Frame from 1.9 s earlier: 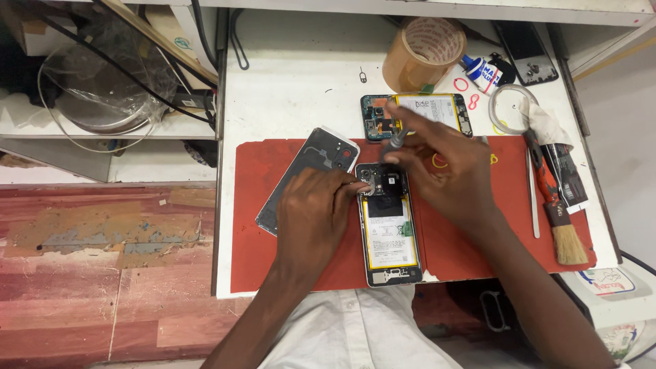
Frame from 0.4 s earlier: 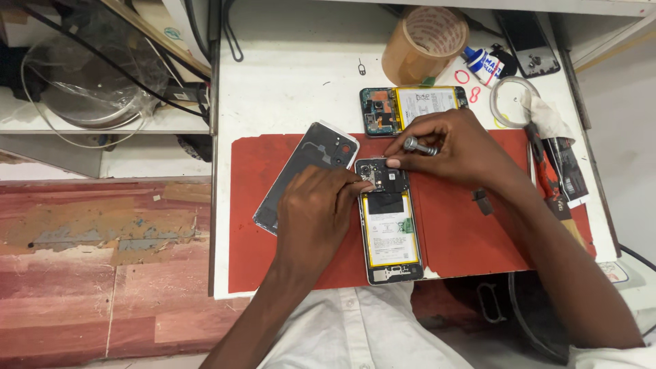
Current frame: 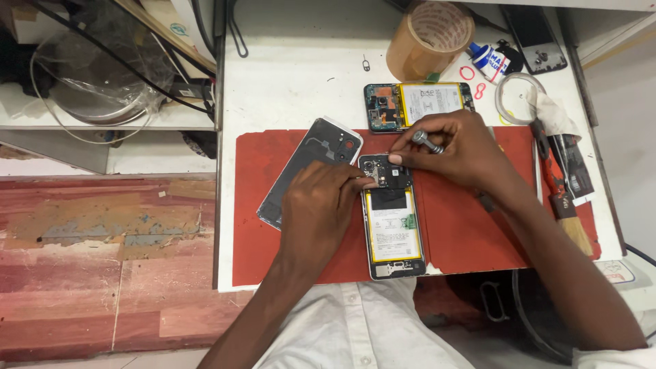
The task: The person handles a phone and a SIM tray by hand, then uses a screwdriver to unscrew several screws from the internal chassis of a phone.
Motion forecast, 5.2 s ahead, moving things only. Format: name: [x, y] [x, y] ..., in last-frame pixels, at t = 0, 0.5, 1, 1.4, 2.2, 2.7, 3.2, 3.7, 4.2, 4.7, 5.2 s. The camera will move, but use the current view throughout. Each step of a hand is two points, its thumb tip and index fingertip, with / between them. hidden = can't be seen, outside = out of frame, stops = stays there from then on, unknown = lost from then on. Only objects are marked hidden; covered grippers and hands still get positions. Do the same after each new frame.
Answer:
silver precision screwdriver: [427, 142] [432, 136] [419, 140] [417, 142] [410, 116] [393, 120] [391, 119] [385, 126] [379, 137] [378, 139] [433, 100]
left hand: [365, 182]/[360, 179] [371, 186]/[369, 179] [375, 190]/[371, 183] [377, 193]/[371, 184] [345, 173]/[350, 175] [346, 174]/[347, 176] [357, 177]/[351, 180] [363, 180]/[356, 183] [360, 179]/[354, 181] [341, 170]/[343, 176] [347, 173]/[347, 177]
right hand: [396, 161]/[398, 152] [427, 149]/[440, 84] [405, 147]/[442, 93] [404, 148]/[439, 97] [408, 112]/[421, 69] [384, 119]/[398, 77] [380, 121]/[397, 74] [373, 141]/[379, 91] [392, 147]/[374, 120] [385, 146]/[371, 113] [437, 108]/[451, 49]

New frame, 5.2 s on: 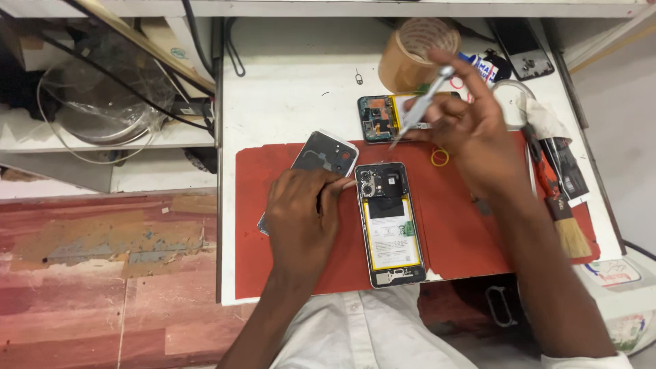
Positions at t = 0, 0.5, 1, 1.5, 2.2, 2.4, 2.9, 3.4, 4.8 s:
silver precision screwdriver: [420, 106] [438, 202] [442, 194] [449, 205] [431, 208] [431, 207] [443, 199] [446, 206] [433, 233]
opened black phone with exposed battery: [390, 224] [389, 221] [382, 202] stops
left hand: [340, 179]/[340, 183] [344, 181]/[345, 181] [353, 187]/[358, 190] [383, 247]/[382, 238] [385, 249]/[387, 241] [387, 249]/[385, 239] [385, 245]/[377, 238] [388, 263]/[390, 249] [385, 270]/[388, 254]
right hand: [424, 113]/[435, 56] [410, 293]/[406, 198] [409, 267]/[415, 193] [442, 208]/[475, 161] [422, 211]/[466, 166] [421, 210]/[463, 166] [441, 205]/[475, 159] [442, 210]/[459, 170] [435, 237]/[437, 218]

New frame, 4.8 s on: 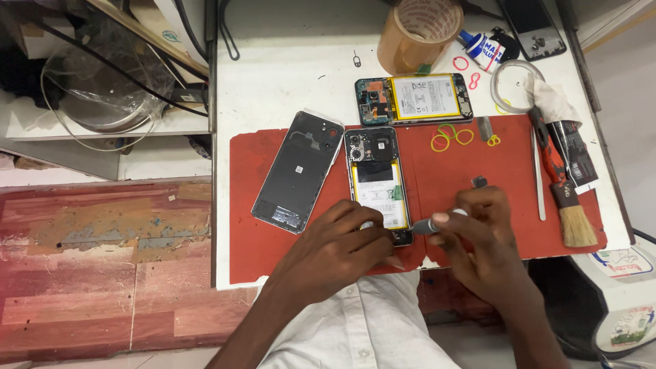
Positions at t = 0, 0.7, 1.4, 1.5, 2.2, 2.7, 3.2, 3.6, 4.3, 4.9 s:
silver precision screwdriver: [433, 223] [429, 223] [427, 224] [440, 218] [438, 213] [456, 200] [452, 203] [449, 209] stops
left hand: [381, 261]/[384, 244] [392, 261]/[383, 244] [392, 259]/[385, 243] [392, 262]/[384, 245] [387, 251]/[386, 242] [385, 241]/[377, 233] [371, 216]/[367, 216] [372, 218]/[368, 218] [374, 220]/[366, 219] [391, 260]/[381, 247]
right hand: [435, 228]/[436, 208] [445, 228]/[439, 208] [432, 230]/[432, 202] [437, 225]/[461, 190] [433, 221]/[475, 170] [449, 212]/[480, 156] [445, 213]/[473, 157] [444, 218]/[465, 165] stops

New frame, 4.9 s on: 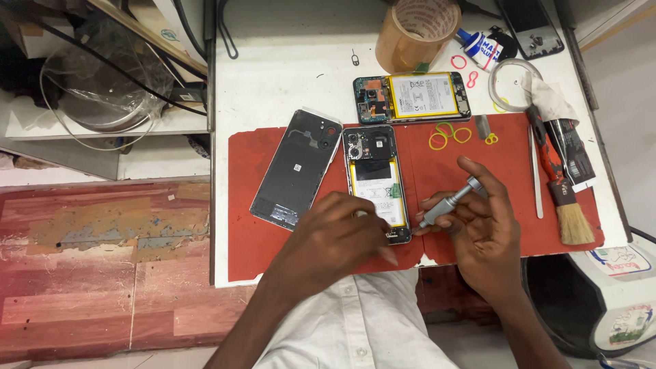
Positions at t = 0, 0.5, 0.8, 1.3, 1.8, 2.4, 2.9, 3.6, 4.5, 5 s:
silver precision screwdriver: [447, 205] [452, 200] [447, 204] [448, 206] [447, 209] [447, 207] [442, 203] [443, 203] [447, 204] [436, 234]
left hand: [388, 257]/[379, 243] [389, 272]/[392, 250] [383, 261]/[387, 248] [387, 266]/[386, 246] [392, 270]/[391, 254] [385, 264]/[385, 249] [385, 264]/[385, 248] [388, 267]/[390, 253] [388, 265]/[385, 247] [382, 259]/[389, 241]
right hand: [439, 215]/[462, 162] [448, 208]/[476, 154] [438, 215]/[463, 161] [443, 214]/[461, 165] [444, 216]/[465, 171] [441, 217]/[468, 161] [442, 214]/[453, 162] [438, 216]/[454, 160] [435, 216]/[464, 160] [424, 246]/[438, 218]

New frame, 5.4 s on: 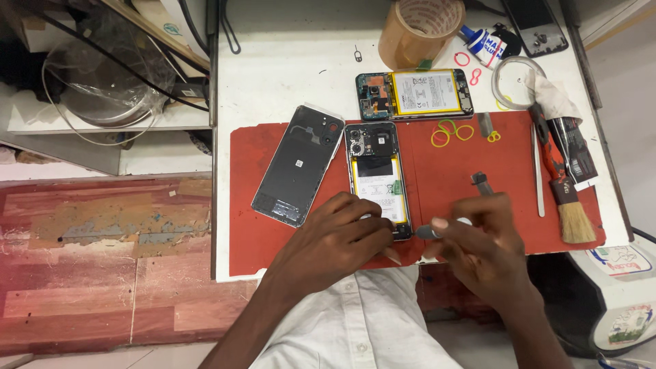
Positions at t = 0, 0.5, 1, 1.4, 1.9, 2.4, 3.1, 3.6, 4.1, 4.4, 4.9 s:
silver precision screwdriver: [437, 230] [431, 230] [442, 232] [432, 232] [430, 227] [433, 229] [434, 200] [431, 203] [436, 204] stops
left hand: [382, 251]/[385, 235] [379, 249]/[386, 233] [377, 243]/[379, 234] [373, 231]/[374, 225] [379, 230]/[366, 226] [380, 231]/[368, 223] [381, 235]/[369, 227] [377, 232]/[370, 226] [376, 236]/[374, 230] [376, 235]/[376, 224] [382, 234]/[375, 224]
right hand: [435, 236]/[435, 217] [446, 237]/[430, 225] [440, 242]/[422, 233] [442, 241]/[434, 217] [438, 229]/[436, 198] [433, 232]/[443, 202] [430, 206]/[469, 160] [426, 209]/[471, 162] [430, 211]/[476, 165] stops

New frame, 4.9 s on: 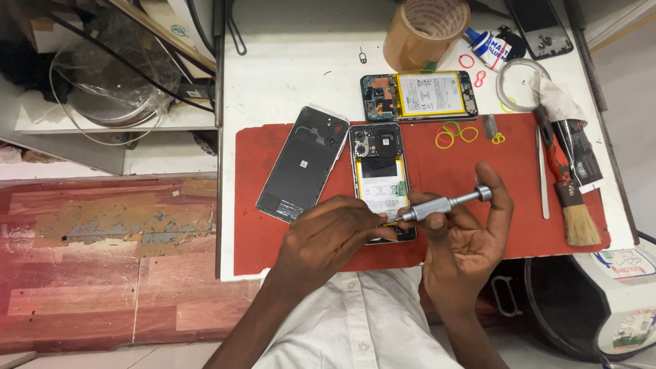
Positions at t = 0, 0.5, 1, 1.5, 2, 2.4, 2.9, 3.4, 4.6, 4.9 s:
silver precision screwdriver: [440, 206] [440, 206] [434, 202] [437, 200] [439, 201] [461, 183] [437, 201] [442, 203] [410, 234] [410, 230]
left hand: [385, 235]/[378, 225] [388, 236]/[378, 225] [389, 231]/[374, 227] [387, 228]/[373, 228] [388, 229]/[371, 229] [372, 208]/[362, 208] [385, 238]/[370, 228] [374, 259]/[372, 248] stops
right hand: [434, 212]/[481, 168] [434, 212]/[481, 169] [435, 211]/[473, 165] [438, 209]/[476, 163] [440, 210]/[478, 164] [466, 189]/[494, 144] [429, 223]/[456, 159] [432, 220]/[470, 159] [415, 244]/[417, 215] [422, 238]/[419, 206]

